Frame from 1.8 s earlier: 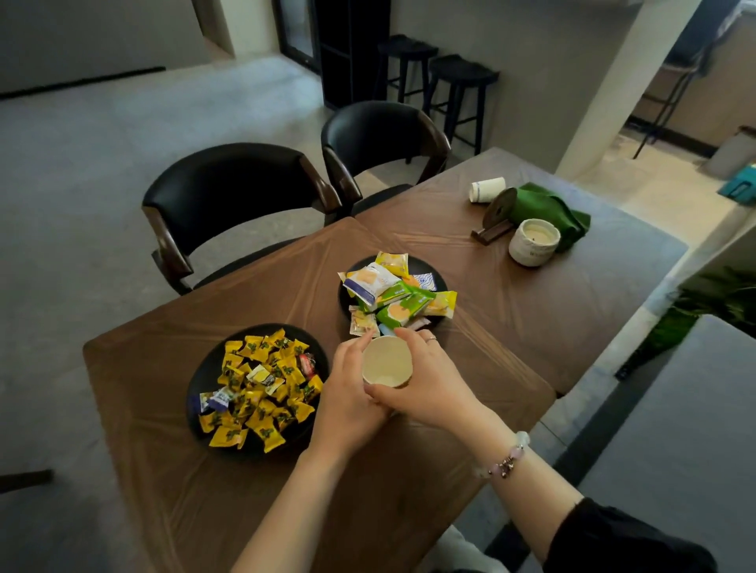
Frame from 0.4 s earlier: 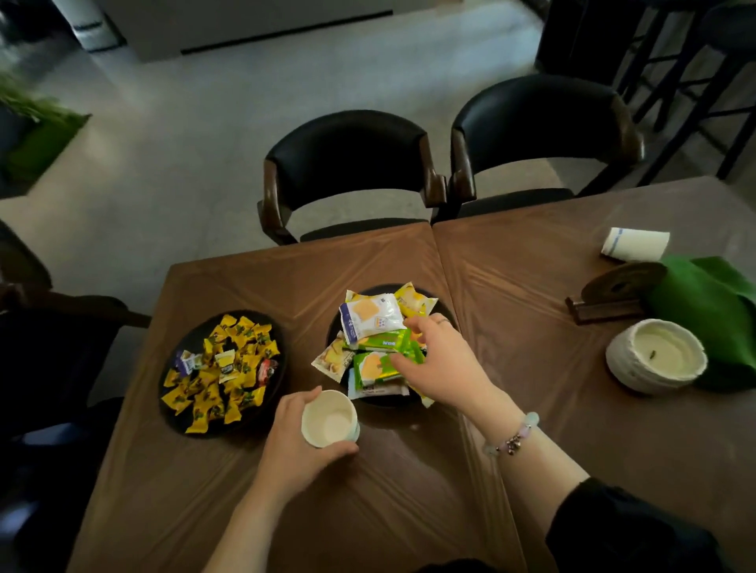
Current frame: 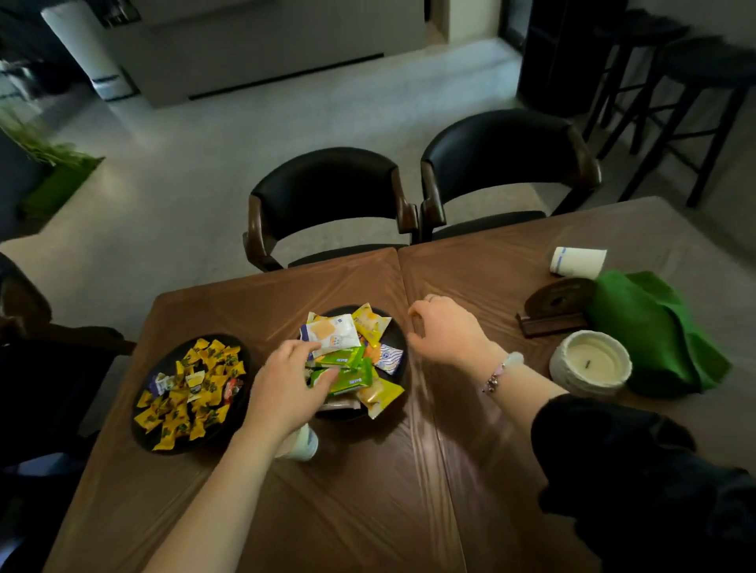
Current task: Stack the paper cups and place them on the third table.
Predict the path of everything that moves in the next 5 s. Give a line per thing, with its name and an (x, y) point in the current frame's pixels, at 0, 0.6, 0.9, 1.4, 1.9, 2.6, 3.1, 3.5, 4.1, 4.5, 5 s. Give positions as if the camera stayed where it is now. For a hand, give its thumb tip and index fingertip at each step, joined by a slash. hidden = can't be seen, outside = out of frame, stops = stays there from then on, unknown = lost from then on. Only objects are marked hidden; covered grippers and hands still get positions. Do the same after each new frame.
single white paper cup: (578, 262) (578, 262) (578, 262) (578, 262) (578, 262) (567, 259) (540, 235) (500, 248) (436, 328) (349, 378) (256, 422)
left hand: (339, 365)/(320, 340) (463, 291)/(454, 286) (473, 289)/(467, 283) (500, 286)/(494, 284) (545, 280)/(533, 285) (517, 272)/(506, 271) (508, 260)/(494, 246) (517, 280)/(484, 238) (459, 345)/(410, 308) (377, 396)/(322, 355) (294, 434)/(239, 389)
right hand: (408, 330)/(410, 311) (506, 303)/(510, 294) (509, 298)/(517, 289) (548, 271)/(554, 268) (615, 238)/(618, 230) (580, 270)/(585, 248) (540, 249)/(546, 216) (496, 274)/(485, 228) (443, 355)/(411, 305) (356, 405)/(326, 350) (257, 451)/(238, 390)

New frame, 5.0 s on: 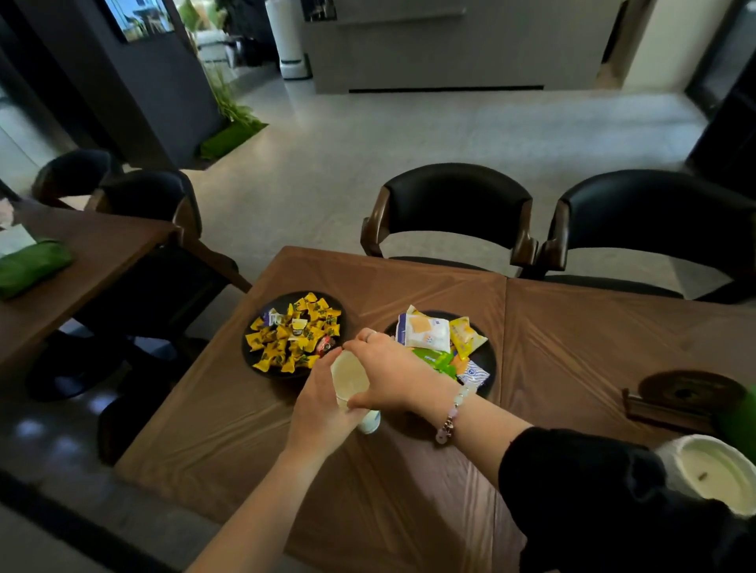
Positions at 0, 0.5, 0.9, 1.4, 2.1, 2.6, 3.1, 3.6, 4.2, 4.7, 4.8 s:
single white paper cup: (348, 378) (350, 398) (352, 396) (331, 382) (337, 382) hidden hidden hidden hidden hidden hidden
left hand: (372, 404)/(341, 346) (363, 437)/(347, 372) (356, 440)/(348, 369) (339, 420)/(324, 362) (251, 372)/(254, 350) (111, 325)/(118, 335) outside outside (41, 312)/(51, 314) (113, 237)/(119, 239) (129, 240)/(132, 241)
right hand: (344, 403)/(342, 345) (345, 414)/(347, 360) (349, 413)/(354, 363) (326, 400)/(336, 361) (302, 326)/(312, 308) (177, 294)/(181, 288) (29, 337)/(42, 335) outside (60, 302)/(73, 300) (144, 232)/(154, 232) (164, 232)/(174, 231)

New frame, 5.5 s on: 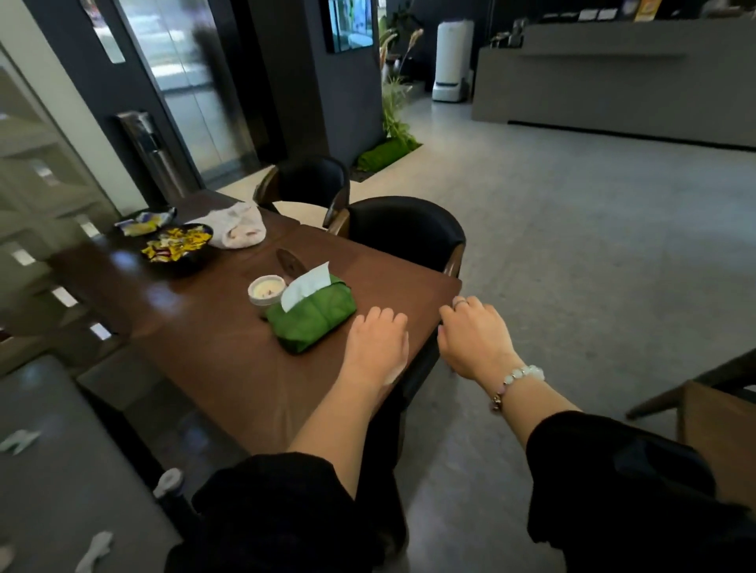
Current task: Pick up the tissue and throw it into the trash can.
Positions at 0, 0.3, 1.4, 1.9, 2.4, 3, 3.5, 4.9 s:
left hand: (406, 327)/(399, 323) (360, 313)/(354, 309) outside outside outside outside outside outside
right hand: (438, 318)/(443, 316) (385, 295)/(391, 293) outside outside outside outside outside outside

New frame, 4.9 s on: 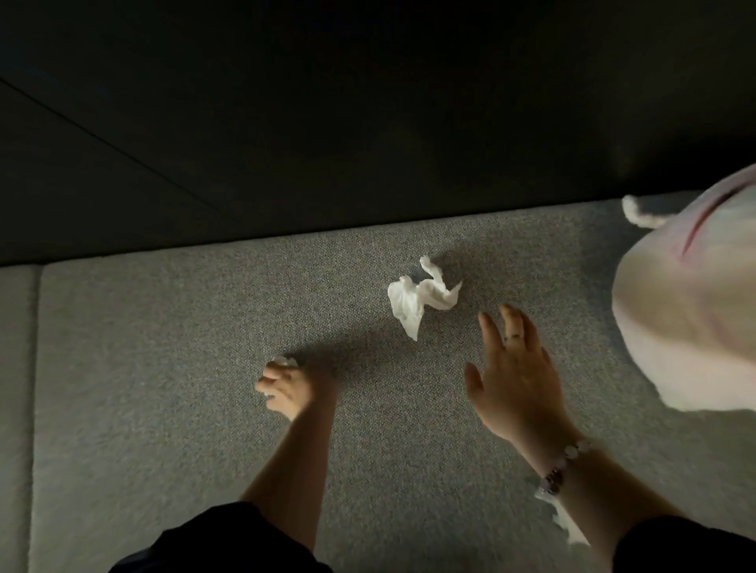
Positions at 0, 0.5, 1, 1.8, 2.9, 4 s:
crumpled white tissue: (419, 298) (419, 298) (392, 316) hidden hidden hidden
left hand: (314, 373)/(272, 362) (300, 346)/(314, 328) (342, 327)/(342, 312) (707, 203)/(655, 207) unknown
right hand: (459, 353)/(485, 298) (401, 318)/(423, 250) (400, 316)/(391, 301) (689, 200)/(664, 193) unknown

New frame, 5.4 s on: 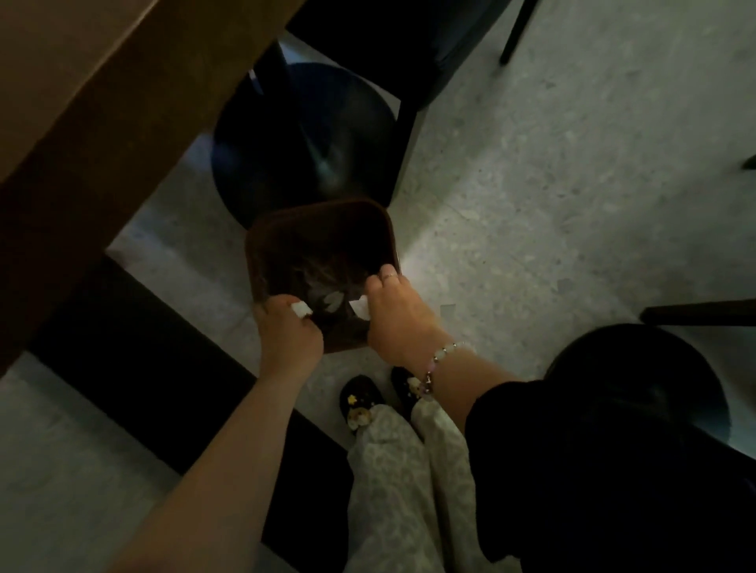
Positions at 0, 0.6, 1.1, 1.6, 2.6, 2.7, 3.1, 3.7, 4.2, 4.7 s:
crumpled white tissue: (301, 310) (313, 297) (315, 291) hidden hidden hidden hidden hidden hidden hidden
crumpled white tissue: (359, 307) (341, 294) (339, 284) (332, 287) hidden hidden hidden hidden hidden hidden
left hand: (298, 319)/(296, 302) (319, 291)/(316, 291) (320, 292)/(310, 283) (336, 301)/(309, 267) outside outside unknown
right hand: (369, 319)/(365, 281) (365, 302)/(359, 281) (359, 300)/(354, 281) (357, 293)/(352, 262) unknown

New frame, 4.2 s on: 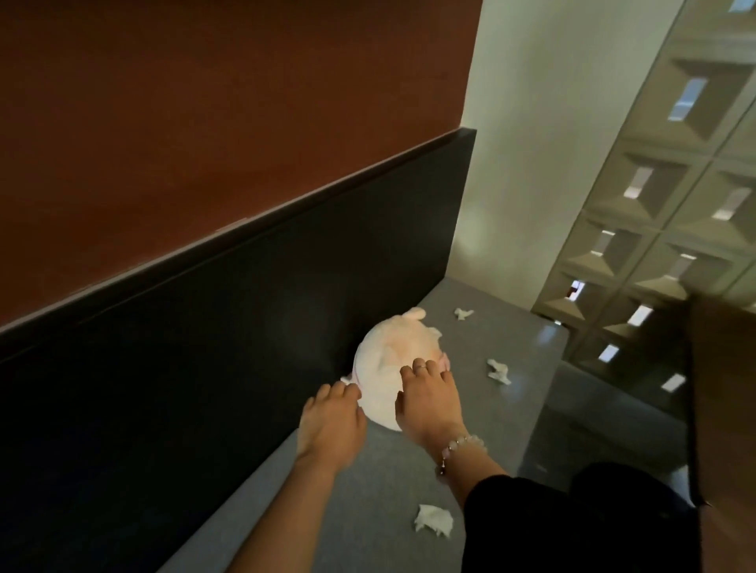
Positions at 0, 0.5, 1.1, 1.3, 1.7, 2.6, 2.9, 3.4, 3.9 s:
crumpled white tissue: (433, 520) (433, 520) (433, 520) (433, 520) (433, 520) (433, 520) (433, 520) (446, 514) (452, 456)
left hand: (361, 397)/(361, 383) (384, 404)/(381, 385) (357, 412)/(354, 388) (374, 415)/(372, 386) (381, 393)/(376, 370) (440, 420)/(435, 415) (450, 479)/(428, 462) (449, 524)/(423, 502) (443, 462)/(437, 452)
right hand: (398, 392)/(404, 369) (408, 396)/(415, 371) (406, 445)/(414, 416) (418, 446)/(425, 412) (426, 408)/(431, 379) (487, 394)/(489, 384) (484, 418)/(485, 408) (485, 435)/(487, 427) (489, 426)/(492, 423)

